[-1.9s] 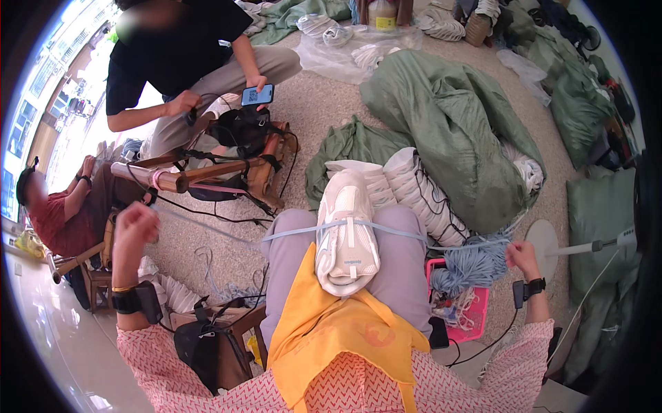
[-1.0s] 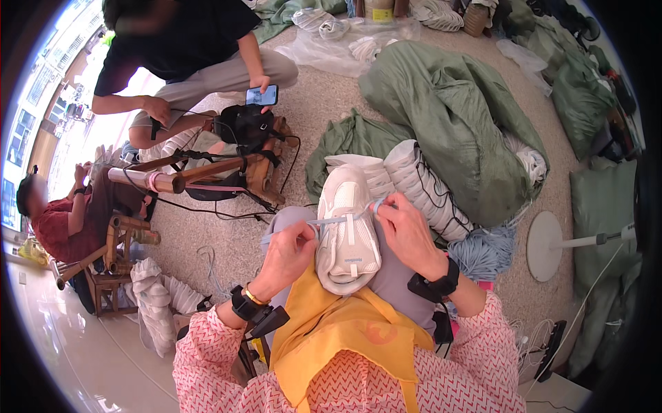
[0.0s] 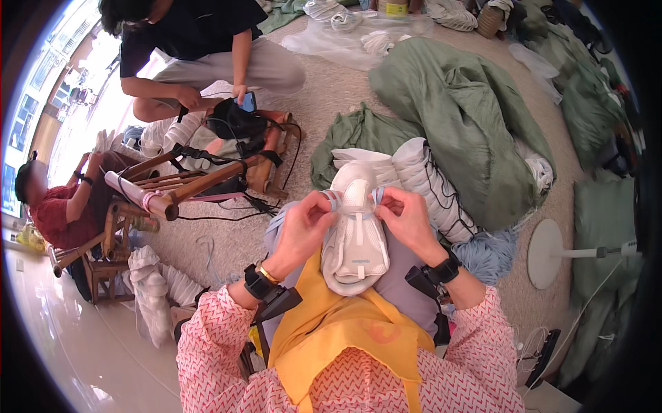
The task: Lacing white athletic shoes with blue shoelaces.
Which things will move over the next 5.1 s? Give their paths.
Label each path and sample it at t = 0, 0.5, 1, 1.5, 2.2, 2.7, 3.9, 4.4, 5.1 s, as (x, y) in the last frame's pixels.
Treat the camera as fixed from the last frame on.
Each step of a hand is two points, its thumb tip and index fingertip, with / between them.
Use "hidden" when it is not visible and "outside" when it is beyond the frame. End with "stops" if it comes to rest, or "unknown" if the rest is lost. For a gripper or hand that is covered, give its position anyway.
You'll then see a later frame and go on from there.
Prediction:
light blue shoelace: (355, 213) (356, 214) (358, 216) (357, 217) (356, 216) (355, 216) (361, 225) (360, 226) (356, 220)
left hand: (333, 216)/(328, 213) (338, 209)/(332, 205) (340, 215)/(339, 211) (337, 213)/(335, 207) (342, 212)/(331, 208) (352, 226)/(337, 212) (359, 229)/(343, 216) (361, 232)/(343, 219) (352, 230)/(337, 214)
right hand: (378, 208)/(371, 196) (380, 211)/(372, 201) (379, 211)/(372, 202) (374, 210)/(372, 205) (373, 208)/(375, 202) (375, 236)/(376, 207) (378, 225)/(378, 218) stops

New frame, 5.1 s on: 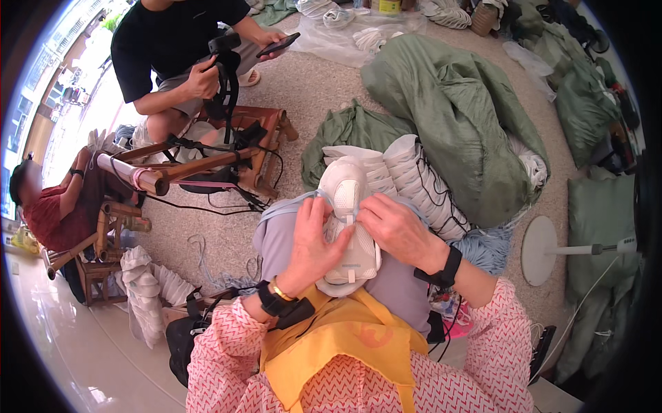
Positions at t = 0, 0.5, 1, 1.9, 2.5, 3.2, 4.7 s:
light blue shoelace: (348, 218) (351, 218) (335, 216) (339, 215) (360, 254) (359, 247) (360, 218)
left hand: (344, 228)/(328, 211) (332, 232)/(328, 211) (328, 228)/(331, 213) (326, 224)/(329, 215) (347, 251)/(349, 243) (350, 255)/(350, 252) (364, 235)/(362, 235)
right hand: (371, 228)/(367, 219) (354, 265)/(353, 259) (342, 225)/(343, 218) (344, 224)/(350, 223) (373, 273)/(378, 267) (372, 262)/(373, 253) (367, 230)/(368, 228)

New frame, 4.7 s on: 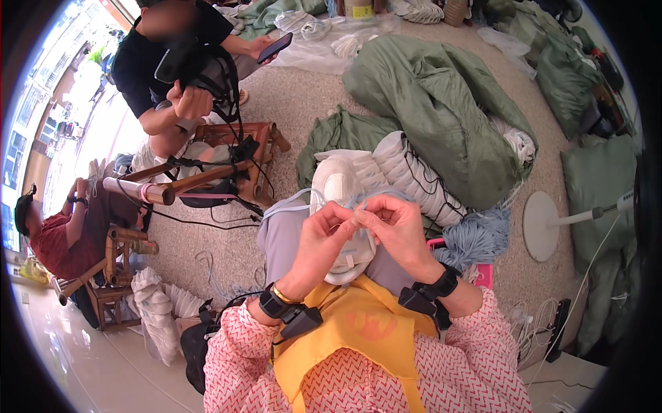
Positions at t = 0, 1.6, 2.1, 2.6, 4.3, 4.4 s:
light blue shoelace: (350, 205) (348, 202) (363, 200) (355, 212) (336, 215) (336, 215)
left hand: (355, 221)/(354, 221) (339, 216)/(329, 196) (352, 202)/(350, 191) (336, 226)/(325, 220) (319, 205)/(310, 196) (319, 205)/(311, 198)

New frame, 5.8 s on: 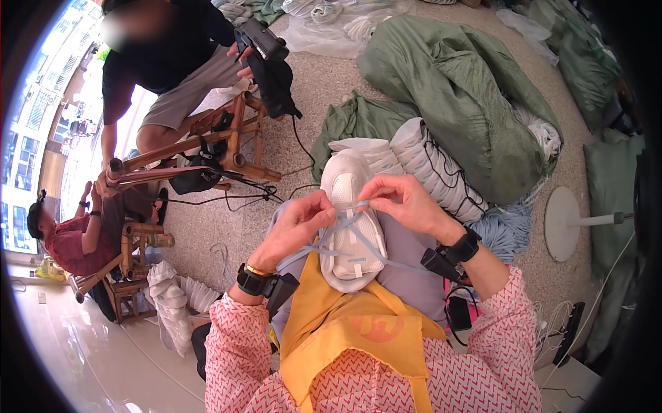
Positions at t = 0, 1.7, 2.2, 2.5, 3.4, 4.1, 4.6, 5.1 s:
left hand: (333, 211)/(330, 217) (327, 210)/(323, 220) (330, 210)/(323, 213) (331, 213)/(323, 210) (327, 209)/(324, 204) (339, 235)/(327, 229) (337, 244)/(326, 242) (298, 279)/(288, 272)
right hand: (370, 202)/(362, 200) (366, 206)/(367, 196) (366, 193)/(367, 192) (375, 191)/(376, 189) (431, 260)/(436, 260) (399, 212)/(399, 199) (378, 200)/(371, 192) (374, 218)/(374, 211)

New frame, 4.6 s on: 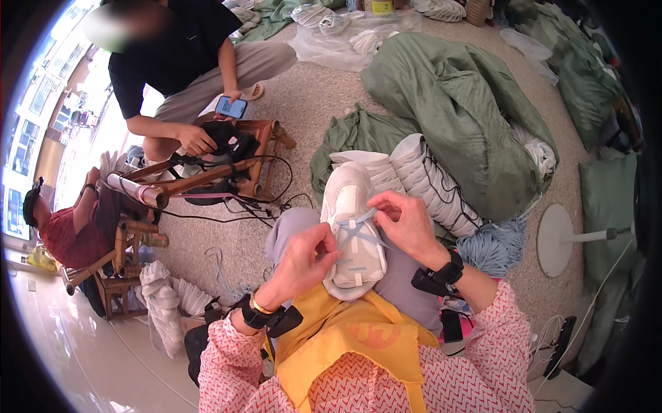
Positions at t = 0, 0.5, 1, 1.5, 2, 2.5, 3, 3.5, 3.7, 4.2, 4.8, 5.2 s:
left hand: (338, 253)/(327, 250) (298, 285)/(289, 278) (305, 264)/(295, 261) (293, 245)/(284, 242) (294, 255)/(284, 253) (276, 259)/(269, 257) (248, 256)/(243, 254) (217, 250)/(212, 249) (204, 246)/(199, 246) (189, 241)/(184, 241) (184, 233)/(180, 233) (170, 243)/(167, 244)
right hand: (379, 212)/(372, 205) (374, 229)/(374, 223) (367, 236)/(373, 230) (371, 236)/(370, 229) (373, 249)/(359, 235) (402, 242)/(392, 234) (451, 239)/(449, 234) (457, 239)/(456, 233) (457, 240)/(456, 234) (473, 237)/(472, 231) (498, 232)/(497, 227) (513, 228)/(511, 223)

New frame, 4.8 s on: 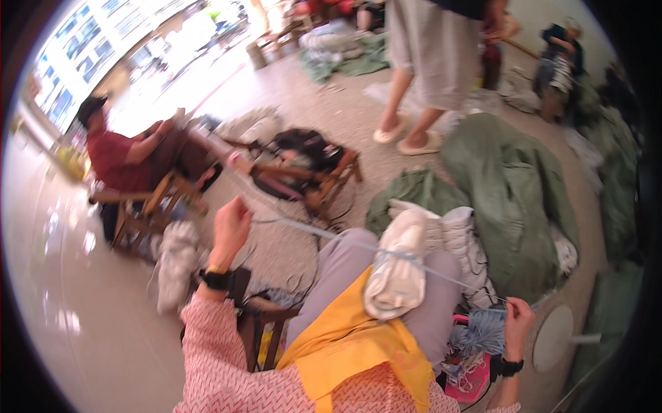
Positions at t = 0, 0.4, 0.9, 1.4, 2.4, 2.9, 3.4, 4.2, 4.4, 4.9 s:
left hand: (247, 214)/(242, 213) (226, 217)/(223, 217) (209, 212)/(205, 213) (192, 226)/(190, 228) (213, 212)/(213, 212) (311, 251)/(306, 251) (354, 272)/(347, 269) (371, 258)/(363, 252) (373, 260)/(363, 255) (375, 264)/(364, 258)
right hand: (508, 305)/(508, 300) (519, 307)/(519, 303) (543, 309)/(543, 305) (559, 325)/(556, 327) (553, 294)/(549, 297) (437, 304)/(430, 298) (423, 282)/(423, 284) (423, 264)/(416, 257) (419, 261)/(417, 256) (398, 262)/(404, 260)

